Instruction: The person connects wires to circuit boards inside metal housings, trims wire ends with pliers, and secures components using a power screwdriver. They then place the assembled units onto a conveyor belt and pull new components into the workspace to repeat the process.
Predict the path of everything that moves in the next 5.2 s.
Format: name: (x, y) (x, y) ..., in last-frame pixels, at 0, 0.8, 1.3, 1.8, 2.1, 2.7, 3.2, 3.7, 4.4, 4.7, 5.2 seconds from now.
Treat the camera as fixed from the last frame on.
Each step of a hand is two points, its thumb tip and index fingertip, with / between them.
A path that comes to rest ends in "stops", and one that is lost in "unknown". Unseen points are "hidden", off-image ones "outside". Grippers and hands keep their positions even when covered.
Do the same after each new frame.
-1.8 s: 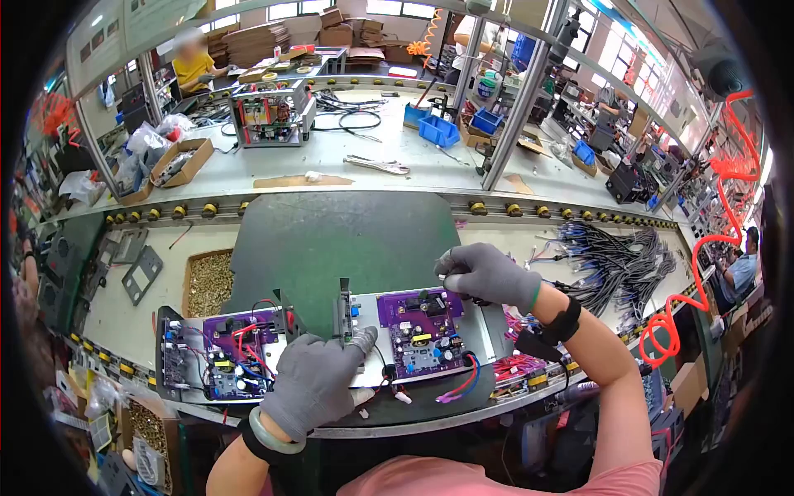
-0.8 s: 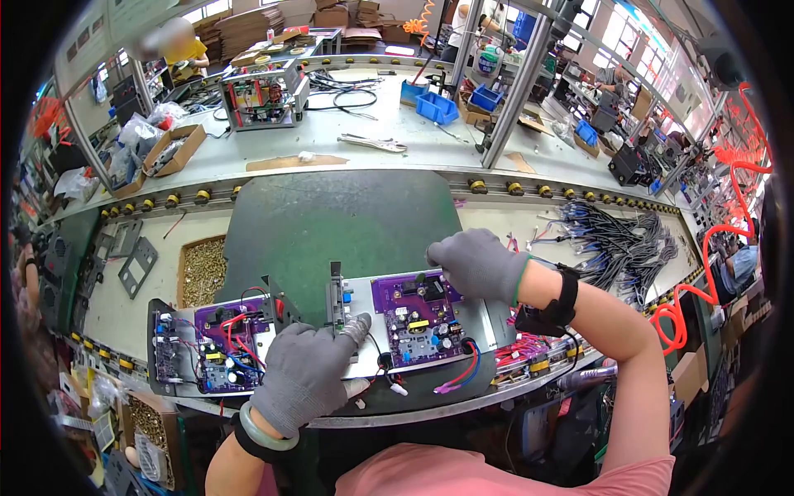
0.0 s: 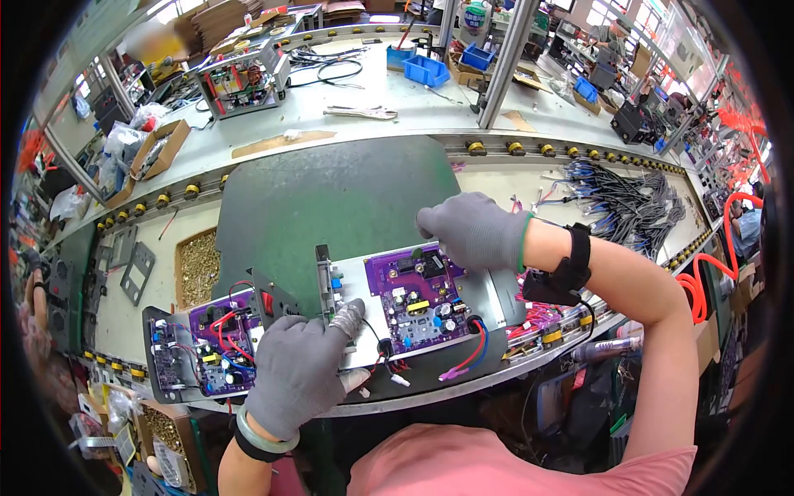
left hand: (363, 375)/(354, 308) (432, 369)/(410, 306) (465, 316)/(456, 313) (470, 336)/(455, 335) (468, 379)/(453, 350) (446, 378)/(441, 362) (444, 388)/(437, 377) (476, 359)/(472, 359) (462, 369)/(465, 354) (464, 370)/(464, 355) (393, 399)/(363, 350)
right hand: (454, 244)/(441, 233) (479, 359)/(470, 357) (470, 309)/(472, 299) (473, 324)/(478, 318) (457, 290)/(470, 294) (458, 296)/(460, 298) (450, 297)/(453, 293) (480, 356)/(486, 349) (461, 277)/(477, 281) (459, 282)/(464, 287) (426, 369)/(411, 360)

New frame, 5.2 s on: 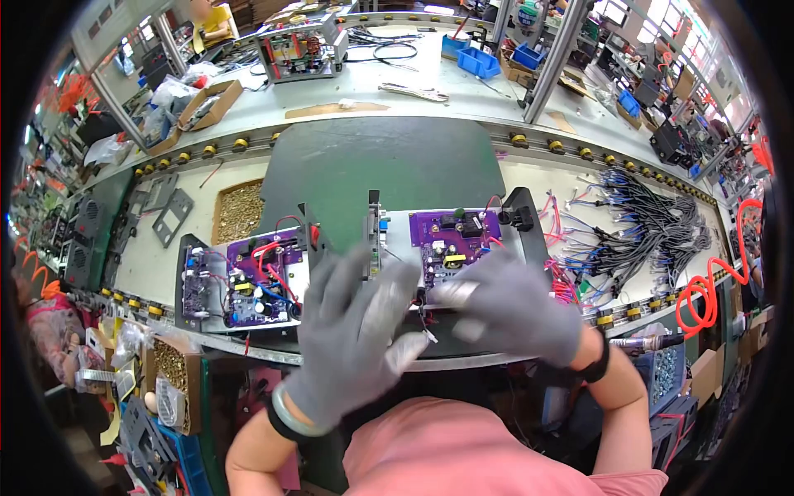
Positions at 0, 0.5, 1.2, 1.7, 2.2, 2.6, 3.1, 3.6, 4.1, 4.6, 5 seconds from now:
metal housing with purple circuit board: (449, 252) (449, 252) (449, 257) (447, 257) (449, 248) (458, 256) (464, 256) (449, 258) (443, 254) (467, 250) (467, 250)
left hand: (425, 332)/(410, 268) (414, 312)/(429, 277) (376, 212)/(384, 194) (363, 215)/(368, 196) (364, 216)/(365, 197) (377, 223)/(379, 201) (417, 248)/(421, 234) (347, 240)/(351, 220) (357, 236)/(366, 222) (376, 258)/(364, 218) (402, 274)/(402, 253)
right hand: (459, 309)/(446, 299) (443, 325)/(444, 310) (408, 308)/(415, 299) (413, 292)/(416, 292) (412, 268)/(419, 254) (435, 245)/(429, 242) (423, 255)/(414, 250) (400, 234)/(392, 236) (398, 241)/(389, 247) (414, 289)/(401, 269) (428, 247)/(408, 239)

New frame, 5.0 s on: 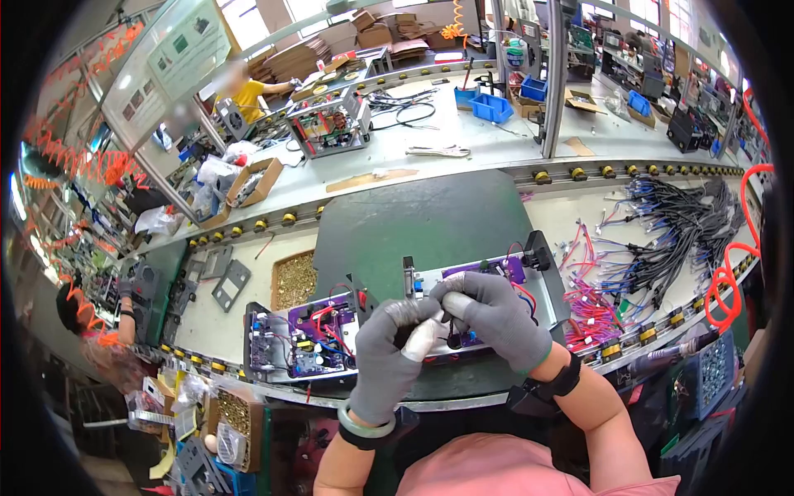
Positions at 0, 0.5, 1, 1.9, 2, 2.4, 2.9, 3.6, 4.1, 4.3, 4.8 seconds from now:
thin wire with white connectors: hidden hidden hidden hidden hidden hidden hidden (594, 291) (508, 365) (487, 352) (464, 291)
left hand: (429, 323)/(428, 307) (425, 319)/(418, 311) (421, 316)/(382, 281) (433, 334)/(405, 294) (433, 333)/(404, 293) (433, 330)/(408, 295) (437, 325)/(412, 292) (456, 368)/(445, 335) (507, 367)/(517, 374) (497, 370)/(489, 349) (495, 356)/(493, 327)
right hand: (448, 300)/(432, 295) (438, 317)/(428, 302) (440, 275)/(441, 274) (441, 301)/(441, 297) (439, 301)/(438, 296) (432, 304)/(435, 302) (430, 311)/(430, 303) (594, 293)/(592, 289) (511, 374)/(513, 357) (504, 354)/(502, 350) (472, 288)/(477, 283)

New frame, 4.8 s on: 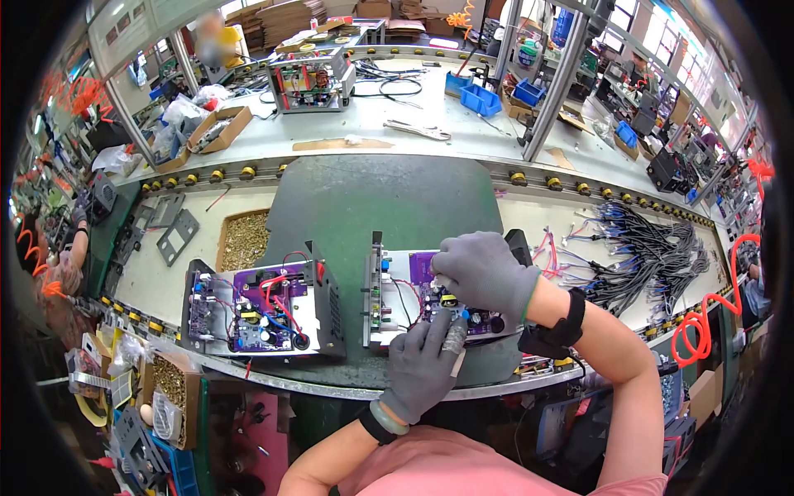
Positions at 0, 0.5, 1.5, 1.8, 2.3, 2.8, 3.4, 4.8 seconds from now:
thin wire with white connectors: (437, 280) (430, 279) (418, 282) (407, 255) (397, 256) (408, 268) (422, 285) hidden
left hand: (458, 353)/(462, 323) (454, 349)/(460, 324) (417, 286)/(416, 269) (379, 260)/(364, 230) (380, 279)/(375, 245) (386, 278)/(383, 247) (450, 382)/(466, 369) (491, 366)/(496, 355)
right hand: (444, 278)/(449, 274) (438, 280)/(442, 274) (416, 289)/(417, 273) (415, 259)/(417, 257) (413, 259)/(411, 260) (398, 266)/(397, 258) (543, 320)/(544, 316) (502, 365)/(495, 351)

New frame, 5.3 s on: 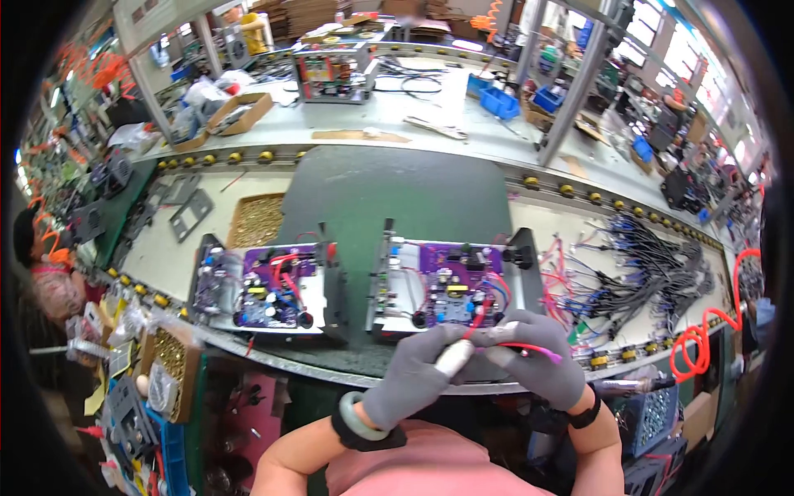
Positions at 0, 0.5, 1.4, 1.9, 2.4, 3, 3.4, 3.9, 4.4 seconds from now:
short red wire with purple terminals: (475, 322) (419, 238) (482, 263) (475, 269) (470, 254) (475, 247) (478, 264) (493, 262) (498, 259)
short red wire with purple terminals: (524, 347) (515, 277) (509, 287) (501, 303) (494, 296) (517, 253) stops
left hand: (470, 347)/(481, 338) (450, 264)/(459, 259) (477, 280)/(478, 277) (476, 282)/(471, 277) (478, 272)/(470, 268) (480, 267)/(474, 262) (483, 275)/(472, 270) (496, 273)/(493, 262) (542, 259)/(528, 271)
right hand: (495, 347)/(494, 334) (500, 280)/(501, 275) (498, 288)/(494, 281) (498, 282)/(495, 278) (497, 284)/(497, 285) (507, 258)/(507, 259) (511, 258)/(512, 259) (532, 257)/(529, 250) (534, 252)/(531, 234)

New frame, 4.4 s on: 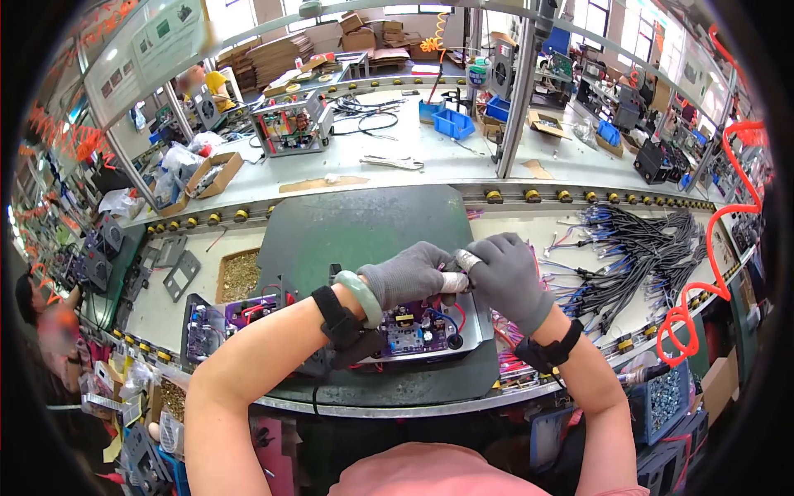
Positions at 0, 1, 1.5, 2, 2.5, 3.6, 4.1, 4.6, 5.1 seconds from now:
metal housing with purple circuit board: (242, 322) (242, 322) (242, 322) (242, 322) (242, 322) hidden hidden (255, 334) (248, 338)
short red wire with purple terminals: (452, 277) (461, 269) (457, 269) hidden hidden hidden (432, 288) stops
black power cable with blue and brown leads: hidden hidden hidden hidden hidden hidden (591, 282) (571, 210) (387, 382)
left hand: (473, 279)/(464, 292) (447, 286)/(441, 288) (446, 279)/(440, 269) (449, 285)/(435, 283) (454, 281)/(447, 283) (463, 293)/(454, 279) (270, 267)/(269, 251) (214, 311)/(209, 311) (194, 326)/(197, 310)
right hand: (470, 272)/(462, 256) (475, 280)/(478, 278) (480, 289)/(482, 276) (477, 291)/(484, 262) (476, 293)/(479, 283) (513, 254)/(498, 257) (588, 288)/(588, 287) (565, 216)/(559, 213) (370, 395)/(371, 380)

